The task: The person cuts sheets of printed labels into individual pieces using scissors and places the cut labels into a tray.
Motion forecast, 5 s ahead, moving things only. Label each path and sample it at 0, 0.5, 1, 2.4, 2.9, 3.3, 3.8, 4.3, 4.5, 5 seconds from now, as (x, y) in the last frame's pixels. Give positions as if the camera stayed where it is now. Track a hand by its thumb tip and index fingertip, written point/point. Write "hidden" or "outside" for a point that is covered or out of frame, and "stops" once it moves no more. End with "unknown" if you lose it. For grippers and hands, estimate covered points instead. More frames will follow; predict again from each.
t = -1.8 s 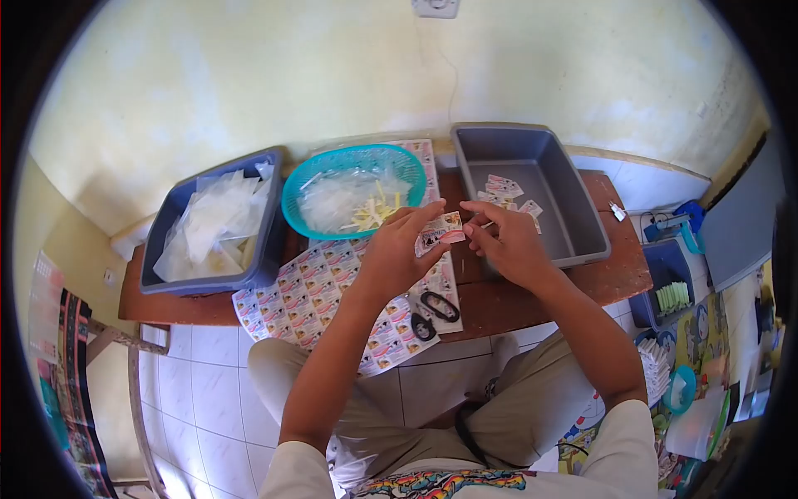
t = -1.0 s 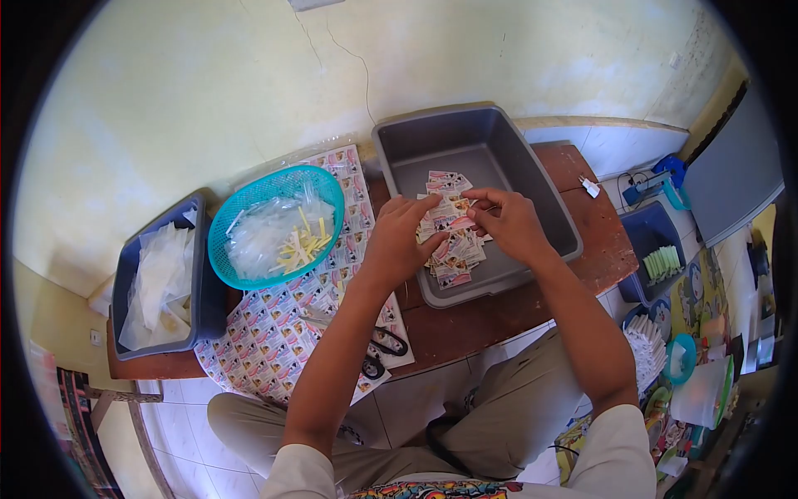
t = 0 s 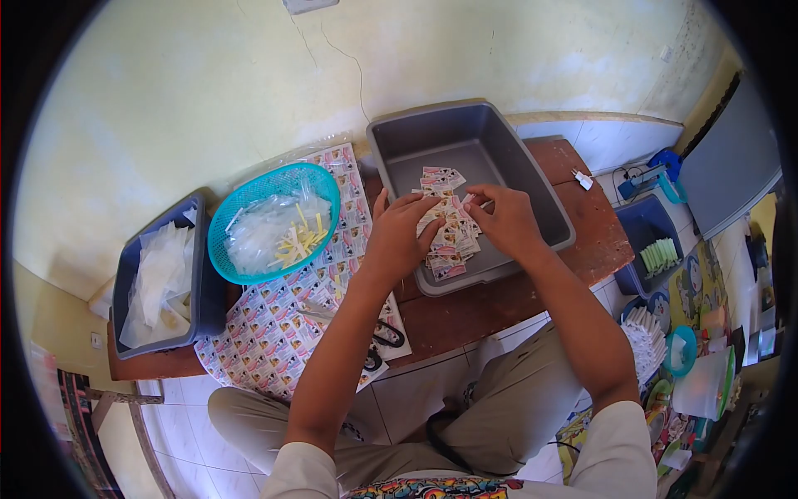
small printed label: hidden hidden hidden (290, 339) (290, 339) (290, 339) (295, 339) (299, 338) (293, 336) (287, 320)
left hand: (442, 226)/(439, 200) (353, 267)/(348, 242) (298, 338)/(283, 314) (303, 351)/(286, 329) (296, 353)/(281, 331) (291, 350)/(277, 327) (297, 348)/(291, 342) (307, 354)/(303, 352) (303, 353)/(290, 339) (298, 336)/(281, 309)
right hand: (468, 207)/(469, 191) (380, 245)/(369, 216) (326, 327)/(313, 303) (323, 348)/(314, 336) (323, 348)/(314, 335) (321, 347)/(313, 334) (319, 347)/(311, 333) (317, 333)/(311, 319) (313, 327)/(308, 312) (307, 311)/(304, 295)

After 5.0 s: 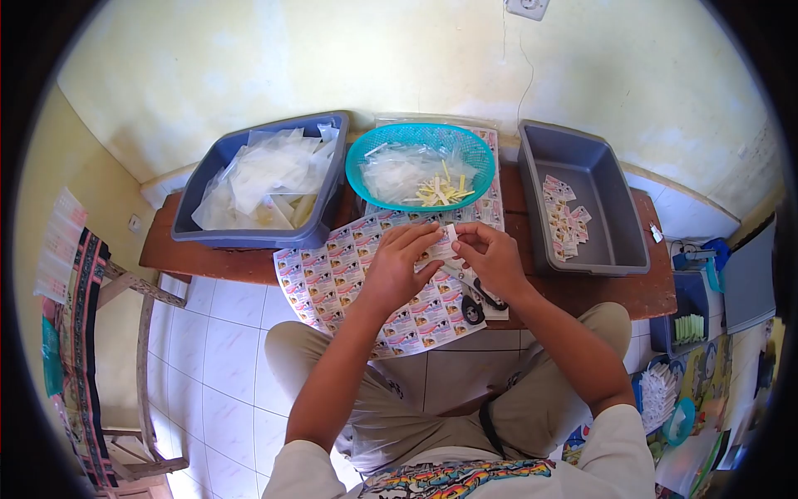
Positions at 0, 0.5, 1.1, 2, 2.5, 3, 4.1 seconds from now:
black-handled scissors: (466, 286) (466, 286) (466, 286) (463, 281) (469, 268) (475, 213) (460, 213)
small printed label: (440, 245) (453, 235) (434, 247) (436, 250) (427, 224) (426, 170) (428, 177)
left hand: (438, 264)/(442, 232) (450, 258)/(450, 229) (432, 266)/(430, 245) (433, 267)/(431, 248) (424, 243)/(420, 220) (423, 187)/(419, 167) (431, 196)/(428, 175)
right hand: (454, 246)/(452, 232) (468, 237)/(468, 215) (465, 267)/(464, 241) (474, 306)/(466, 271) (481, 300)/(473, 259) (483, 253)/(481, 203) (453, 231)/(453, 195)

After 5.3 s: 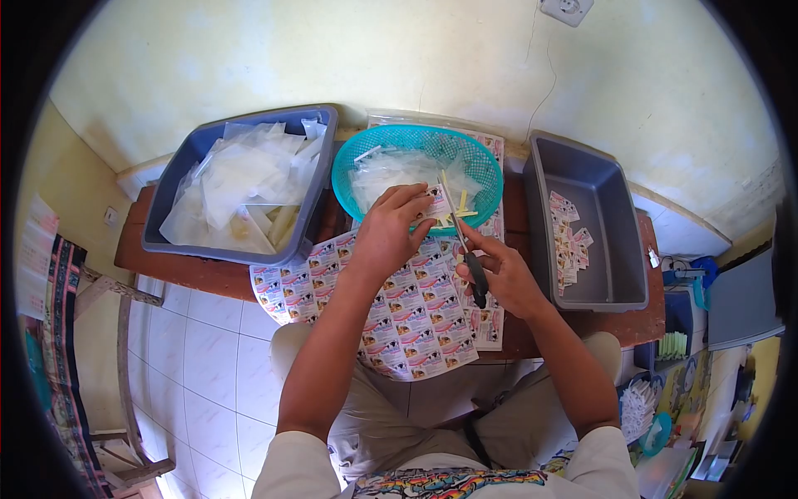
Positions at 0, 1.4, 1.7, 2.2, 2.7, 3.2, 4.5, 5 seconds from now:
black-handled scissors: (464, 245) (462, 246) (461, 246) (460, 246) (465, 251) (465, 281) (455, 304) (459, 315)
small printed label: (433, 203) (429, 205) (430, 206) (429, 205) (427, 208) (416, 229) (412, 265) (424, 262)
left hand: (430, 223)/(430, 200) (428, 224)/(428, 199) (429, 224)/(429, 200) (427, 225)/(425, 202) (424, 226)/(424, 202) (415, 250)/(411, 226) (411, 284)/(407, 261) (423, 279)/(419, 253)
right hand: (456, 270)/(460, 223) (454, 275)/(457, 225) (453, 276)/(456, 225) (452, 275)/(454, 228) (459, 280)/(462, 230) (457, 309)/(457, 254) (470, 328)/(454, 299) (466, 320)/(455, 287)

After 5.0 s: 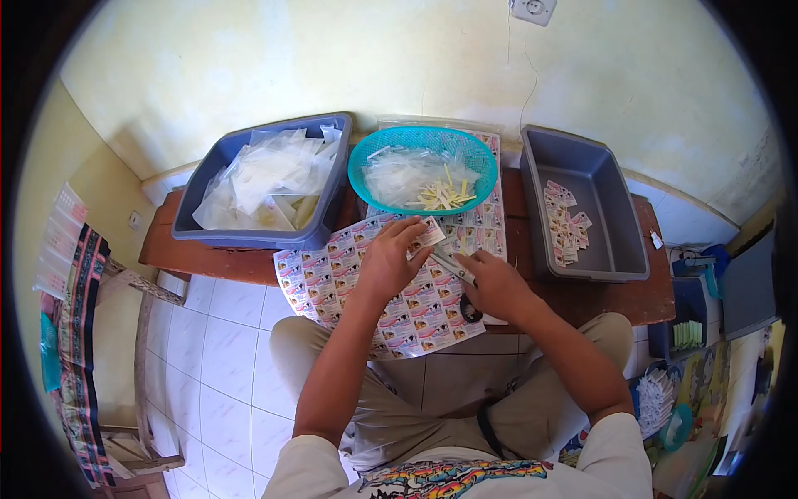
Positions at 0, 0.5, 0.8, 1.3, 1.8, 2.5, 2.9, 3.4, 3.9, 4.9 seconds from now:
black-handled scissors: (461, 279) (471, 284) (471, 284) (471, 284) (471, 284) (466, 283) (464, 281) (468, 274) (473, 241) (462, 219)
small printed label: (428, 233) (450, 233) (461, 240) (454, 239) (452, 238) (438, 240) (440, 236) (438, 222) (419, 176) (434, 184)
left hand: (428, 249)/(423, 225) (450, 254)/(447, 225) (454, 268)/(454, 232) (452, 265)/(453, 224) (451, 263)/(452, 218) (441, 262)/(438, 225) (444, 257)/(439, 221) (441, 243)/(432, 200) (426, 193)/(414, 156) (437, 204)/(429, 172)
right hand: (470, 290)/(459, 260) (462, 232)/(460, 221) (470, 225)/(464, 219) (464, 234)/(459, 216) (464, 239)/(460, 220) (473, 300)/(470, 268) (476, 302)/(468, 270) (478, 306)/(475, 268) (490, 287)/(479, 240) (458, 273)/(461, 213)

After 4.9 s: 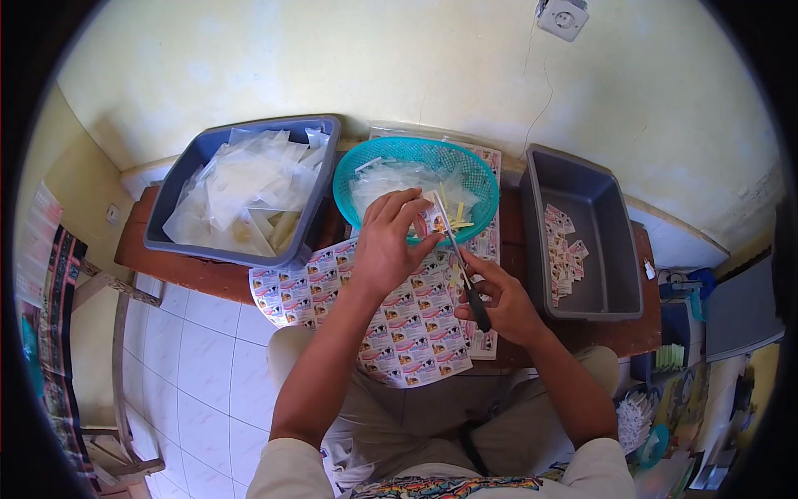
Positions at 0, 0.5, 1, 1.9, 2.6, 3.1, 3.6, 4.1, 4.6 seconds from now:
small printed label: (431, 216) (438, 226) (438, 227) (437, 229) (437, 227) (437, 226) (435, 226) (432, 228) (423, 230)

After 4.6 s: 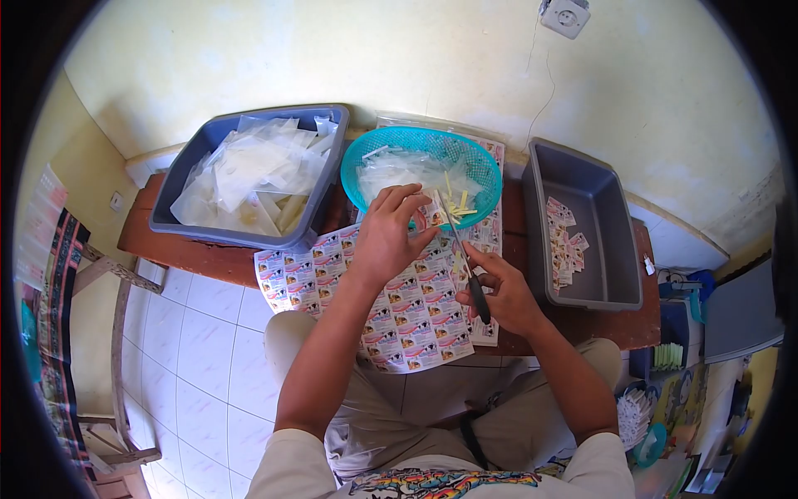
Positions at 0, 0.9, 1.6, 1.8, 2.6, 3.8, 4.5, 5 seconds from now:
black-handled scissors: (465, 261) (460, 282) (450, 299) (462, 305) stops
small printed label: (429, 212) (411, 227) (444, 240) (452, 244) (504, 261) (599, 261) stops
left hand: (431, 232)/(427, 199) (418, 241)/(412, 203) (445, 258)/(445, 209) (452, 264)/(453, 211) (489, 289)/(503, 239) (578, 268)/(583, 244) (577, 270)/(582, 245) (572, 260)/(575, 239)
right hand: (455, 298)/(464, 241) (465, 322)/(459, 276) (466, 319)/(449, 292) (472, 312)/(456, 284) (505, 255)/(504, 239) (593, 262)/(592, 247) (590, 258)/(592, 245) (603, 248)/(608, 226)

